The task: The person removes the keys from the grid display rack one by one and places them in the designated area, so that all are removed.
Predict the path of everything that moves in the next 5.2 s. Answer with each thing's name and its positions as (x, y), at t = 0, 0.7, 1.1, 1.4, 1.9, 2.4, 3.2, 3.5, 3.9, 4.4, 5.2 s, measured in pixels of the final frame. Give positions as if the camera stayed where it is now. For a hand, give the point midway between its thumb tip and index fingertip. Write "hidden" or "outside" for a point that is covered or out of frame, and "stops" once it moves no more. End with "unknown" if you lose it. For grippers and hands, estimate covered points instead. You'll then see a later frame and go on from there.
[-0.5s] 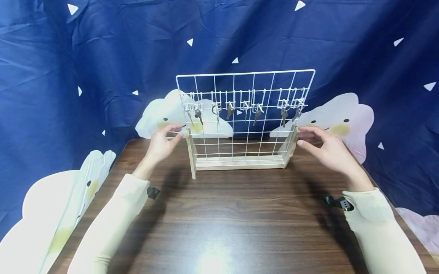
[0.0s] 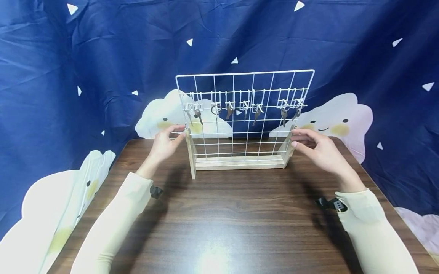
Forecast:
right hand: (297, 138) (288, 140) (284, 141) (280, 141) (273, 140) (265, 138) (250, 139) (245, 138) (238, 138) (230, 137) (215, 133)

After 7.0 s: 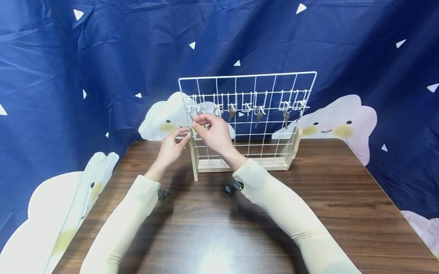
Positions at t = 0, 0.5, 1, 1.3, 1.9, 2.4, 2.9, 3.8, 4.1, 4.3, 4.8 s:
silver key on a ring: (191, 118) (192, 119) (191, 119) (190, 119) (189, 120) (188, 120) (188, 122) (190, 125) (193, 131) (195, 135) (199, 146)
right hand: (198, 123) (198, 120) (197, 118) (196, 117) (196, 118) (195, 119) (195, 120) (197, 124) (199, 128) (202, 132) (207, 144)

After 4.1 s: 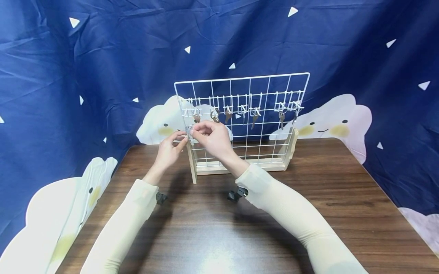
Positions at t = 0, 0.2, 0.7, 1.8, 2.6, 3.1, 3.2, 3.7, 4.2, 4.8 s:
silver key on a ring: (190, 134) (192, 138) (196, 149) (202, 170) (204, 184) (205, 190) (205, 191) (205, 195) stops
right hand: (196, 131) (199, 135) (204, 146) (209, 169) (210, 183) (211, 188) (212, 190) (213, 194) (214, 196) (215, 192)

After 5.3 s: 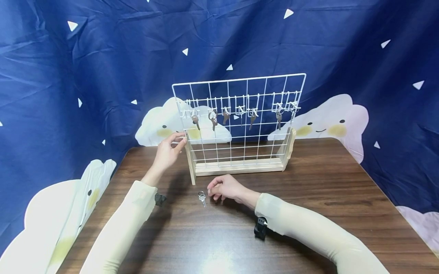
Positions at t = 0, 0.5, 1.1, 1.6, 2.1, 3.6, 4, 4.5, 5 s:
right hand: (213, 191) (212, 185) (209, 176) (207, 165) (207, 156) (203, 133) (202, 128) (203, 123) (200, 122)

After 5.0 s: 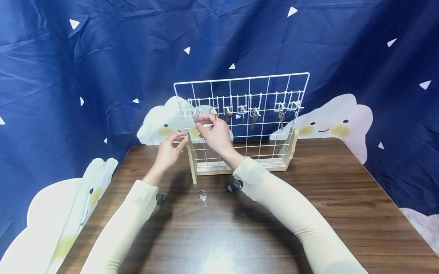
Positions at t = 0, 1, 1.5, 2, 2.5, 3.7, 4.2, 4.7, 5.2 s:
dark metal key on a ring: (197, 120) (196, 123) (195, 123) (194, 123) (195, 124) (194, 134) (201, 144) (207, 153) (210, 162)
right hand: (202, 122) (202, 120) (202, 122) (200, 122) (200, 122) (202, 131) (207, 141) (213, 151) (217, 161)

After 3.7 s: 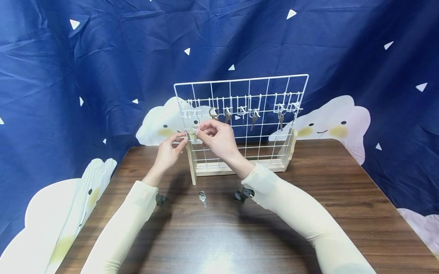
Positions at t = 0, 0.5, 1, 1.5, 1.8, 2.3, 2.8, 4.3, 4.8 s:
dark metal key on a ring: (194, 135) (201, 144) (206, 154) (210, 163) (211, 169) (212, 177) (212, 184) (213, 196) (213, 196)
right hand: (201, 131) (207, 142) (213, 152) (216, 162) (217, 168) (218, 176) (218, 182) (221, 192) (222, 189)

